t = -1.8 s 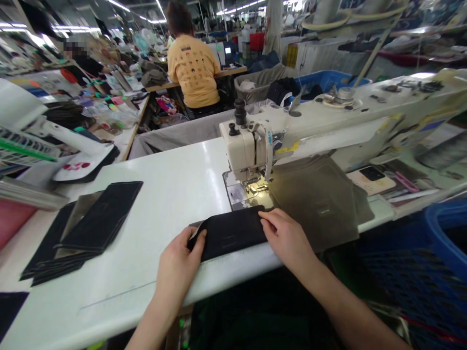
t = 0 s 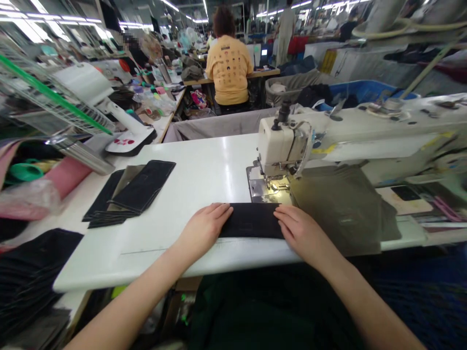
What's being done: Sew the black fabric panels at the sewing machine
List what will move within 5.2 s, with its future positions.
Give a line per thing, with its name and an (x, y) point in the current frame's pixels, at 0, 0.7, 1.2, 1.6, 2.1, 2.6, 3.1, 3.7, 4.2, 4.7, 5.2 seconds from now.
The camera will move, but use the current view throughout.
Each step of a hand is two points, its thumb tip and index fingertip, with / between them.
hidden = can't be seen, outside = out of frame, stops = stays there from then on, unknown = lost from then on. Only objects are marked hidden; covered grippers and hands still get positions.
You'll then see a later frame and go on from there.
black fabric panel with olive backing: (252, 220) (254, 182) (254, 178) (253, 178) (254, 178) (252, 169) (234, 195) (238, 199) (236, 202) (237, 190) (236, 183)
left hand: (222, 218)/(235, 210) (254, 204)/(265, 195) (256, 204)/(268, 198) (257, 205)/(269, 197) (258, 207)/(270, 201) (258, 195)/(266, 189) (255, 194)/(265, 195) (263, 198)/(272, 194) (266, 220)/(273, 212) (263, 202)/(267, 196) (261, 192)/(266, 185)
right hand: (281, 221)/(269, 215) (276, 214)/(267, 206) (275, 210)/(267, 202) (276, 209)/(268, 201) (277, 208)/(266, 201) (279, 211)/(269, 202) (280, 210)/(269, 201) (280, 212)/(267, 203) (282, 213)/(267, 206) (279, 203)/(268, 195) (281, 208)/(268, 200)

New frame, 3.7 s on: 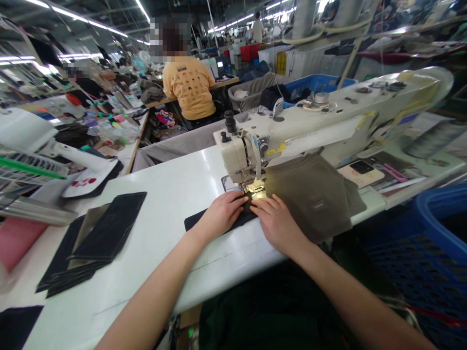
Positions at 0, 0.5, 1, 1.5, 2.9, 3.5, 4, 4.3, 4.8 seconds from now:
black fabric panel with olive backing: (218, 215) (216, 218) (216, 206) (213, 199) (220, 221) (219, 215) (218, 213) (219, 212) (218, 209)
left hand: (242, 207)/(250, 200) (248, 229)/(255, 219) (243, 211)/(247, 203) (240, 202)/(244, 193) (228, 219)/(233, 214) (242, 213)/(250, 200) (241, 212)/(250, 200) (241, 210)/(249, 198) (248, 225)/(254, 215)
right hand: (261, 216)/(248, 210) (263, 217)/(248, 214) (258, 207)/(247, 202) (261, 212)/(249, 207) (260, 228)/(247, 222) (256, 217)/(248, 211) (256, 216)/(247, 210) (255, 215)/(247, 209) (258, 218)/(250, 215)

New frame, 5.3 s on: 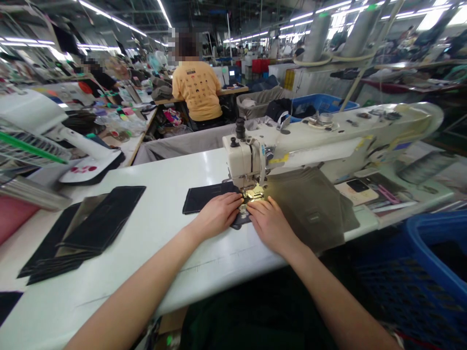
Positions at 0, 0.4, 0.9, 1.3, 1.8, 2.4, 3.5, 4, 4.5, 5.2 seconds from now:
black fabric panel with olive backing: (215, 197) (214, 192) (214, 192) (213, 193) (257, 245) (250, 243) (240, 218) (240, 217) (229, 226) (125, 205)
left hand: (238, 210)/(245, 203) (235, 204)/(243, 196) (234, 205)/(243, 197) (235, 203)/(241, 195) (237, 215)/(248, 208) (236, 212)/(247, 207) (240, 228)/(250, 218) (240, 227)/(249, 216) (221, 219)/(212, 216) (128, 193)/(110, 197)
right hand: (250, 216)/(244, 211) (251, 218)/(244, 211) (251, 217)/(244, 211) (250, 216)/(244, 212) (251, 220)/(245, 216) (253, 225)/(248, 219) (252, 218)/(246, 212) (261, 216)/(252, 209) (277, 220)/(282, 217) (280, 229)/(289, 226)

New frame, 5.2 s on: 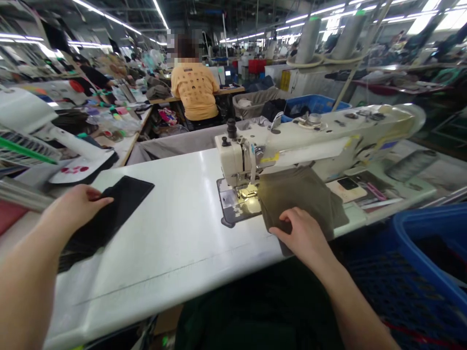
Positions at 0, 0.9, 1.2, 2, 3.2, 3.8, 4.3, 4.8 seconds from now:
black fabric panel with olive backing: (117, 206) (110, 214) stops
black fabric panel with olive backing: (298, 206) (296, 205) (266, 213) (222, 235) stops
left hand: (119, 193)/(101, 198) (285, 216)/(300, 210) (244, 255)/(248, 259) (193, 256)/(203, 256) (190, 233)/(188, 238) (189, 230)/(187, 231) (184, 237)/(185, 229) (193, 239)/(207, 227)
right hand: (273, 227)/(281, 224) (304, 213)/(300, 211) (279, 255)/(271, 227) (257, 240)/(248, 232) (249, 224)/(243, 219) (249, 224)/(246, 219) (249, 223)/(248, 220) (242, 228)/(225, 228)

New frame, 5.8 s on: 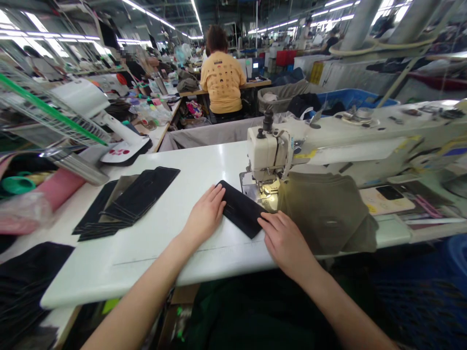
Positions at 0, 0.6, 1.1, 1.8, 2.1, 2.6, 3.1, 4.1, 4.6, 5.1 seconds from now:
black fabric panel with olive backing: (241, 208) (241, 207) (237, 203) (248, 190) (248, 191) (224, 225) (228, 230) stops
left hand: (225, 204)/(227, 191) (230, 211)/(224, 192) (248, 220)/(253, 206) (250, 209)/(257, 200) (251, 208)/(258, 199) (237, 221)/(240, 219) (231, 220)/(233, 217) (232, 217)/(233, 218) (232, 217)/(237, 218) (225, 217)/(232, 213)
right hand: (268, 231)/(256, 221) (240, 235)/(241, 214) (255, 226)/(255, 209) (275, 219)/(271, 213) (277, 216)/(271, 214) (259, 222)/(263, 216) (262, 220)/(263, 216) (259, 213)/(261, 215) (257, 213)/(257, 218) (249, 220)/(255, 211)

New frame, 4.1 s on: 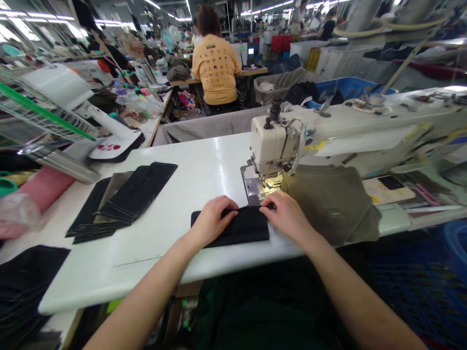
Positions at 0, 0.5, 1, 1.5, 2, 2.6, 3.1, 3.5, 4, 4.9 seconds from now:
black fabric panel with olive backing: (233, 226) (233, 225) (233, 225) (234, 225) (235, 225) (230, 225) (230, 218) (250, 181) stops
left hand: (235, 212)/(236, 213) (236, 212)/(240, 213) (228, 213)/(235, 208) (220, 217)/(224, 208) (224, 225)/(231, 214) (226, 226)/(232, 214) (250, 227)/(252, 215) (254, 200)/(262, 192) (256, 202)/(264, 192) (259, 204)/(265, 195)
right hand: (263, 208)/(264, 209) (262, 207)/(262, 212) (253, 215)/(259, 206) (256, 212)/(261, 215) (257, 213)/(260, 213) (245, 226)/(233, 218) (265, 223)/(258, 213) (266, 210)/(261, 205) (267, 208)/(262, 201) (267, 207)/(264, 201)

